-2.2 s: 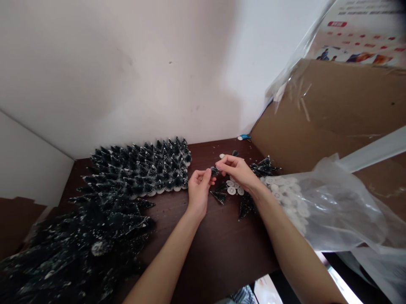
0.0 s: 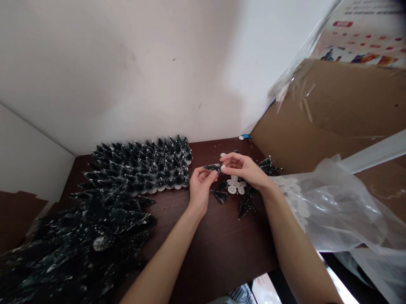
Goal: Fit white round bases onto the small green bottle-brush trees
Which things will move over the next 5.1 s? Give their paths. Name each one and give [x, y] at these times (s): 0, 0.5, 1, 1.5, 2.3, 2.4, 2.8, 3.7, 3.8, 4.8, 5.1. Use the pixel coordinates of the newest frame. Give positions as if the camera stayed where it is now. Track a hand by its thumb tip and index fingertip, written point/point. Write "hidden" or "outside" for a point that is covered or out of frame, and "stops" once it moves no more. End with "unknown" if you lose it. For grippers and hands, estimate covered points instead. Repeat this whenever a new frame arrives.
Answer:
small green bottle-brush tree: [214, 169] [216, 166] [217, 167] [223, 153] [193, 161] stops
white round base: [223, 168] [219, 176] [218, 177] [220, 162] [194, 168] stops
left hand: [219, 171]/[208, 170] [217, 169]/[212, 171] [217, 169]/[212, 172] [212, 166]/[216, 181] [225, 174]/[223, 196] [226, 174]/[223, 197] [228, 176]/[225, 199] [227, 174]/[226, 198] [227, 174]/[227, 198] [231, 177]/[229, 200] [231, 178]/[229, 201]
right hand: [222, 171]/[221, 162] [218, 179]/[213, 155] [218, 180]/[213, 155] [219, 165]/[224, 142] [195, 171]/[189, 154] [195, 171]/[190, 155] [197, 171]/[196, 153] [197, 171]/[199, 159] [198, 170]/[199, 159] [200, 164]/[188, 165] [200, 164]/[188, 166]

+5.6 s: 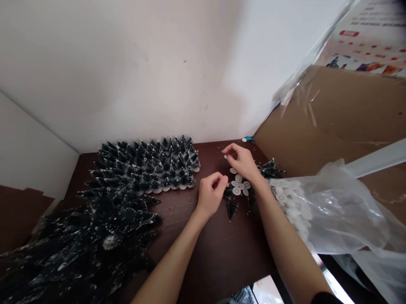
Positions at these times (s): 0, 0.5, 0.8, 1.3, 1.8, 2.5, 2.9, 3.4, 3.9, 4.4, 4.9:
small green bottle-brush tree: [228, 194] [231, 199] [233, 199] [233, 199] [233, 200] [236, 200] [237, 198] [231, 177] [219, 167] [216, 167] [220, 168]
white round base: [226, 156] [226, 157] [226, 157] [227, 161] [228, 161] [224, 164] [223, 164] [221, 154] [223, 157] stops
left hand: [227, 176]/[226, 189] [222, 200]/[232, 195] [224, 197]/[233, 194] [225, 199]/[234, 195] [228, 200]/[235, 196] [236, 203]/[236, 197] [235, 199]/[235, 195] [226, 178]/[227, 177] [215, 166]/[215, 169] [218, 172]/[212, 172] [221, 174]/[215, 174]
right hand: [229, 156]/[223, 155] [227, 162]/[222, 154] [228, 159]/[223, 155] [232, 162]/[225, 157] [231, 163]/[225, 157] [223, 165]/[219, 162] [224, 166]/[220, 162] [220, 155]/[220, 152] stops

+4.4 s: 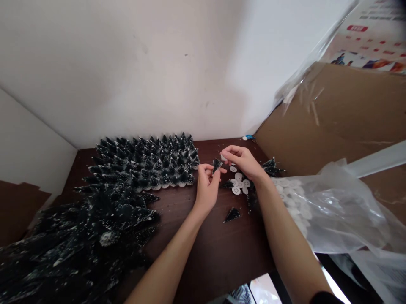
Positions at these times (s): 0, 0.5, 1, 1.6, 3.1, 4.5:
white round base: [223, 157] [222, 156] [223, 157] [223, 156] [223, 157] [228, 169]
right hand: [221, 153]/[222, 157] [220, 153]/[219, 156] [221, 153]/[220, 156] [222, 152]/[220, 156] [222, 153]/[220, 156] [228, 170]/[228, 165]

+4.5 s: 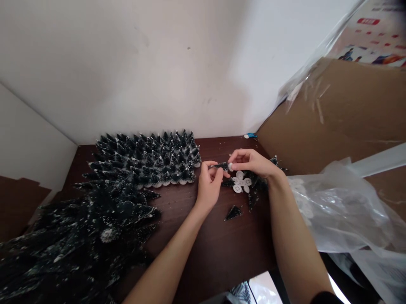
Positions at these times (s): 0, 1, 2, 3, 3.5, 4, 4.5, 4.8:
small green bottle-brush tree: [223, 166] [216, 155] [203, 166] [198, 166] stops
white round base: [230, 166] [211, 161] [201, 172] stops
left hand: [222, 168]/[217, 165] [247, 194]/[238, 214] [263, 219]/[252, 232] [261, 220]/[254, 231] [259, 218]/[254, 231] [259, 219]/[254, 231] [260, 219]/[254, 229] [257, 221]/[254, 228]
right hand: [230, 168]/[230, 163] [210, 164]/[215, 152] [204, 175]/[204, 165] [203, 174]/[204, 167] [204, 173]/[204, 161] [203, 175]/[202, 161] [204, 173]/[202, 159] [221, 159]/[220, 155]

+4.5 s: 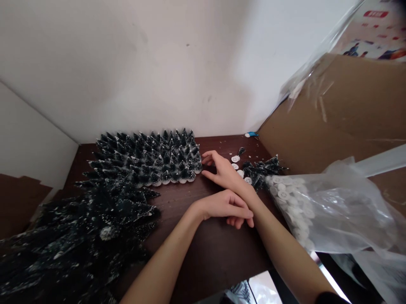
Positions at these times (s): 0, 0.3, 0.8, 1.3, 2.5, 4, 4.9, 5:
small green bottle-brush tree: hidden [229, 184] [231, 182] [215, 188] [214, 183] [220, 179] stops
white round base: hidden hidden hidden [235, 186] [230, 166] [222, 168] stops
left hand: [259, 219]/[253, 229] [256, 220]/[253, 228] [227, 184]/[236, 176] [214, 191]/[223, 190] [211, 185]/[216, 178] [222, 182]/[217, 177] [221, 185]/[213, 176] [221, 185]/[213, 175]
right hand: [204, 172]/[202, 158] [221, 158]/[220, 154] [239, 173]/[236, 172] [233, 193]/[230, 186] [233, 167]/[228, 162] [222, 168]/[220, 164] stops

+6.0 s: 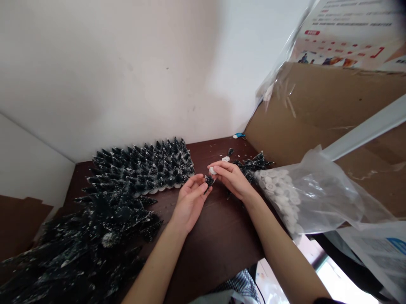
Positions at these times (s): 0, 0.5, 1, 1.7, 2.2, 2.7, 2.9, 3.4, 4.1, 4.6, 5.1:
small green bottle-brush tree: [209, 180] [209, 180] [208, 180] [208, 180] [208, 180] [207, 180] [207, 180] [203, 183] [204, 178] [206, 173] [199, 175]
white round base: [213, 171] [213, 170] [213, 171] [211, 173] [209, 173] [210, 174] [211, 176] [210, 183] [205, 189] [206, 182] [197, 182]
left hand: [208, 183]/[202, 176] [207, 183]/[201, 176] [208, 183]/[201, 176] [209, 183]/[201, 177] [207, 182]/[200, 177] [206, 181]/[200, 176] [206, 181]/[199, 176] [200, 178]/[191, 174] [204, 180]/[202, 176] [208, 180]/[212, 187] [237, 205]/[236, 215]
right hand: [213, 167]/[209, 167] [213, 167]/[209, 166] [213, 168]/[209, 167] [211, 170]/[207, 169] [210, 172]/[206, 170] [210, 174]/[207, 172] [211, 176]/[208, 170] [211, 189]/[205, 171] [205, 195]/[199, 168] [205, 185]/[201, 165] [201, 183]/[194, 169]

